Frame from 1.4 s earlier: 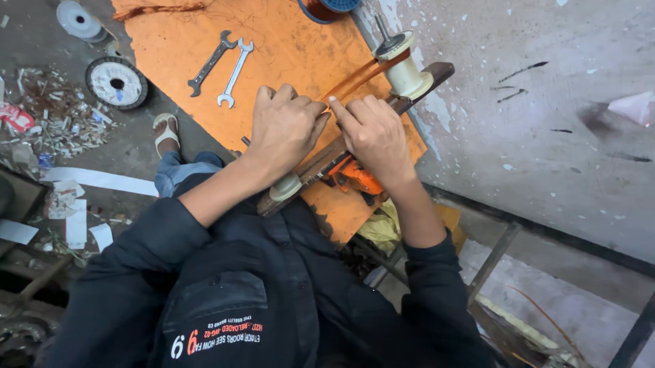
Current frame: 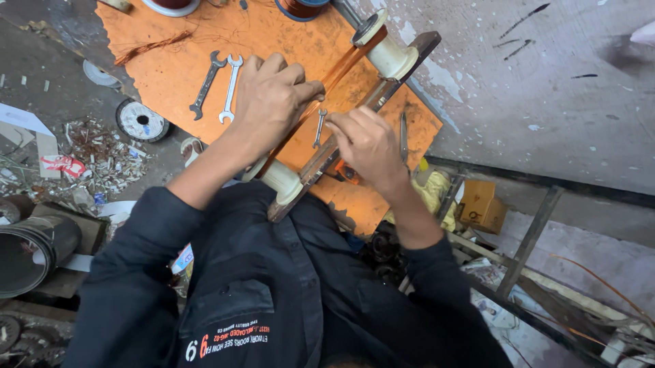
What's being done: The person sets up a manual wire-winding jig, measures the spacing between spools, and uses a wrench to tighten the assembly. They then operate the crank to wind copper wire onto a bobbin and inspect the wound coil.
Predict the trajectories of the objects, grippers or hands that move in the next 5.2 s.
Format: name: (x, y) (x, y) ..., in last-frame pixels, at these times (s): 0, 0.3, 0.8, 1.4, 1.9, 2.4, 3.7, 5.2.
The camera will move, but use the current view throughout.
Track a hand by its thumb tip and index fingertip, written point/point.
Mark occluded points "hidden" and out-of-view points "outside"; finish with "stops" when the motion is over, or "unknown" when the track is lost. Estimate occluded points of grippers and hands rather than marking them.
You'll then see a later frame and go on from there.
wooden winding arm with two white bobbins: (353, 128) (353, 128) (353, 128) (353, 128) (353, 128) (353, 128) (346, 122) (324, 74)
copper wire coil: (319, 97) (315, 103) (319, 101) (318, 95) (314, 97) (311, 101) (314, 96) (288, 47)
orange crank handle: hidden hidden hidden hidden hidden hidden (356, 172) (340, 151)
left hand: (315, 99)/(320, 91) (324, 104)/(328, 99) (307, 119)/(320, 111) (309, 115)/(320, 105) (314, 97)/(318, 83) (315, 92)/(321, 80) (237, 185)/(255, 187) (191, 170)/(196, 170)
right hand: (330, 126)/(331, 117) (313, 121)/(319, 119) (335, 108)/(340, 100) (340, 98)/(345, 82) (332, 109)/(333, 96) (321, 115)/(327, 108) (369, 187)/(380, 167) (324, 164)/(335, 166)

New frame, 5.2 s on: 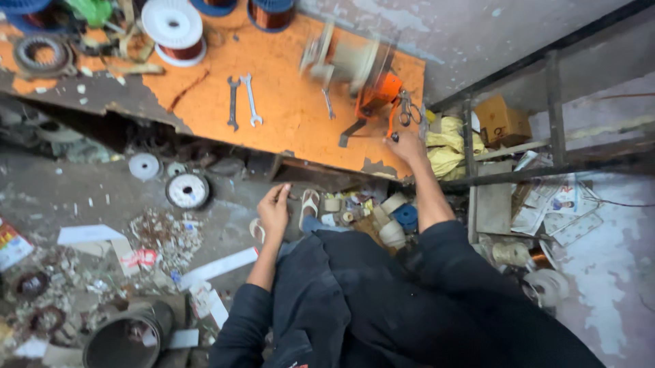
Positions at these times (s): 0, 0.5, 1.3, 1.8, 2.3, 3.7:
wooden winding arm with two white bobbins: (353, 63) (340, 61) (363, 66) (358, 80) (352, 63) (350, 63)
copper wire coil: (323, 51) (302, 61) (310, 71) (319, 71) (315, 55) (314, 59)
orange crank handle: (393, 123) (397, 124) (431, 88) (415, 103) (396, 125) (392, 114)
left hand: (287, 186)/(289, 185) (285, 168)/(287, 167) (288, 154)/(292, 151) (291, 154)/(296, 148) (293, 146)/(296, 146) (294, 144)/(298, 145)
right hand: (384, 139)/(393, 138) (409, 118)/(415, 137) (464, 48)/(451, 74) (418, 73)/(421, 88) (405, 119)/(405, 132) (392, 107)/(402, 104)

